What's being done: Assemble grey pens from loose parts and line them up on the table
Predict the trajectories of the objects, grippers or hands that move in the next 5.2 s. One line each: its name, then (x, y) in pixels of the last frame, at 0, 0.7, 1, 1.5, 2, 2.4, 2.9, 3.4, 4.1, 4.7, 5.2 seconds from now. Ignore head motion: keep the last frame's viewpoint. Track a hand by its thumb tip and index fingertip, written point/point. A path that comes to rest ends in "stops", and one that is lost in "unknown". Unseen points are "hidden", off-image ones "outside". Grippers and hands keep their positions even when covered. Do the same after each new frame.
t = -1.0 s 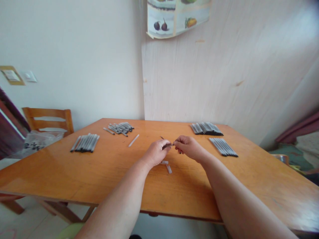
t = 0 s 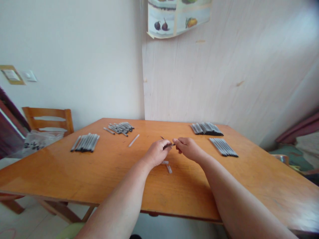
grey pen: (167, 146) (166, 143) (163, 142) (162, 139) (162, 138) (162, 137) (161, 137) (162, 136) (162, 135) (151, 132) (150, 132)
left hand: (172, 148)/(174, 148) (171, 145)/(172, 145) (163, 135)/(163, 135) (156, 131)/(156, 133) (154, 131)/(156, 131) (152, 131)/(152, 130) (151, 130)/(151, 130) (152, 130)/(152, 130) (152, 129)/(154, 129) (154, 131)/(154, 132) (153, 130)/(153, 132)
right hand: (174, 140)/(177, 149) (177, 136)/(176, 146) (168, 145)/(170, 146) (169, 148)/(170, 149) (170, 143)/(171, 145) (170, 143)/(171, 144) (169, 144)/(171, 144) (171, 142)/(171, 146) (171, 142)/(172, 146) (170, 146)/(171, 146) (168, 164)/(168, 163)

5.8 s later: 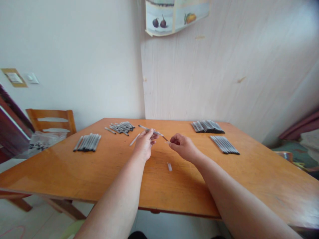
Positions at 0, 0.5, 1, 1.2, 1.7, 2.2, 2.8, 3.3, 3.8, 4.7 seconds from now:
grey pen: (151, 131) (154, 132) (156, 133) (157, 134) (158, 134) (158, 135) (158, 134) (158, 134) (160, 132) (170, 138)
left hand: (153, 129)/(154, 131) (157, 131)/(157, 133) (160, 132)/(159, 134) (160, 132)/(160, 134) (162, 133)/(162, 136) (162, 134)/(163, 136) (162, 134)/(163, 137) (162, 134)/(163, 137) (164, 134)/(163, 133) (166, 141)/(168, 138)
right hand: (169, 144)/(172, 144) (171, 142)/(171, 143) (171, 142)/(171, 143) (172, 141)/(172, 143) (172, 142)/(172, 143) (172, 142)/(172, 144) (173, 141)/(172, 143) (172, 142)/(172, 143) (172, 142)/(171, 143) (178, 137)/(179, 140)

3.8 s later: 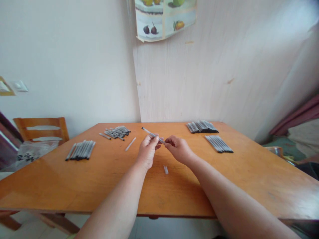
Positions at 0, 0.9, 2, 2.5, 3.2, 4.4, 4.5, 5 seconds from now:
grey pen: (155, 135) (166, 141) (208, 128) (219, 137) (224, 141) hidden hidden (224, 144)
left hand: (159, 138)/(158, 137) (162, 144)/(163, 141) (153, 143)/(154, 136) (152, 143)/(152, 136) (152, 142)/(152, 138) (144, 145)/(142, 141) (142, 144)/(139, 141) (139, 146)/(136, 144)
right hand: (167, 145)/(166, 146) (173, 139)/(174, 143) (212, 131)/(212, 133) (227, 144)/(226, 146) (224, 149)/(224, 150) (214, 141)/(214, 142) (211, 140)/(210, 142) (181, 145)/(181, 146)

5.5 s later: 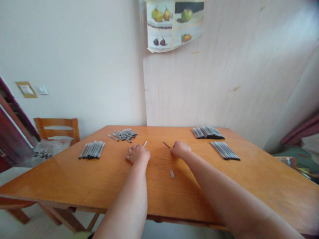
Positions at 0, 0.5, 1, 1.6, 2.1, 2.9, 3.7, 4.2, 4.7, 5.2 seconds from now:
grey pen barrel: (144, 145) (148, 143) (147, 138) (159, 139) (164, 145) (167, 147) (169, 147) (165, 144) stops
thin ink refill: (168, 146) (168, 142) (189, 133) (183, 138) (182, 136) (180, 140) hidden hidden hidden hidden
left hand: (146, 149)/(142, 149) (145, 148)/(144, 147) (152, 138)/(150, 135) (161, 141)/(162, 138) (167, 146)/(168, 143) (171, 150)/(170, 148) (172, 149)/(175, 148) (168, 144)/(170, 144) stops
right hand: (174, 150)/(175, 149) (174, 149)/(175, 148) (189, 139)/(187, 136) (195, 131)/(191, 129) (196, 131)/(192, 129) (192, 134)/(194, 133) (181, 141)/(178, 141) (180, 147)/(179, 147) (183, 156)/(184, 156) (186, 155)/(184, 156)

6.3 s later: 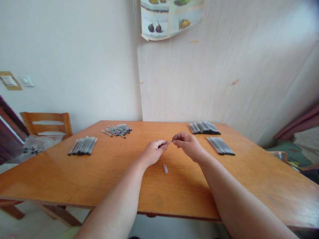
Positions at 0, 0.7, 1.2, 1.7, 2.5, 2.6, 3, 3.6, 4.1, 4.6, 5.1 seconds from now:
grey pen barrel: (163, 145) (164, 145) (164, 146) (164, 146) (165, 147) (165, 147) (164, 147) (161, 145) (159, 139) stops
small black pen plug: (172, 141) (172, 142) (172, 143) (171, 144) (171, 146) (171, 146) (170, 145) (162, 133) hidden hidden hidden
left hand: (168, 146)/(171, 144) (169, 147)/(172, 147) (169, 147)/(171, 147) (169, 148)/(172, 148) (170, 149)/(172, 151) (170, 149)/(171, 150) (169, 147)/(170, 151) (164, 139)/(165, 139) (155, 133)/(155, 134) (151, 133)/(154, 132) (152, 134)/(153, 132)
right hand: (174, 142)/(174, 140) (174, 143)/(173, 142) (173, 145)/(172, 142) (174, 145)/(173, 145) (171, 142)/(175, 150) (172, 140)/(175, 150) (173, 144)/(173, 146) (172, 138)/(173, 146) (166, 149)/(168, 151) stops

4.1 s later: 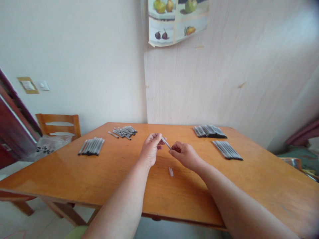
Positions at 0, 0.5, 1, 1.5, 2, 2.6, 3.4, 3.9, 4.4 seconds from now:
grey pen barrel: (165, 141) (166, 142) (166, 142) (165, 142) (166, 142) (167, 145) (180, 140) (184, 140) (185, 139)
small black pen plug: hidden hidden hidden hidden hidden hidden (176, 131) (184, 129) (188, 128)
clear pen cap: (171, 172) (171, 172) (171, 172) (171, 172) (171, 172) (171, 172) (171, 172) (171, 166) (170, 162)
left hand: (161, 135)/(161, 137) (157, 135)/(160, 135) (158, 136)/(159, 135) (158, 136)/(159, 135) (161, 137)/(160, 137) (161, 138)/(161, 138) (175, 154)/(170, 154) (177, 177)/(175, 167) (172, 166)/(172, 166)
right hand: (171, 151)/(173, 153) (172, 149)/(173, 153) (172, 149)/(173, 154) (172, 149)/(172, 154) (171, 150)/(172, 152) (171, 151)/(172, 155) (180, 141)/(182, 146) (182, 139)/(186, 144) (183, 139)/(185, 143)

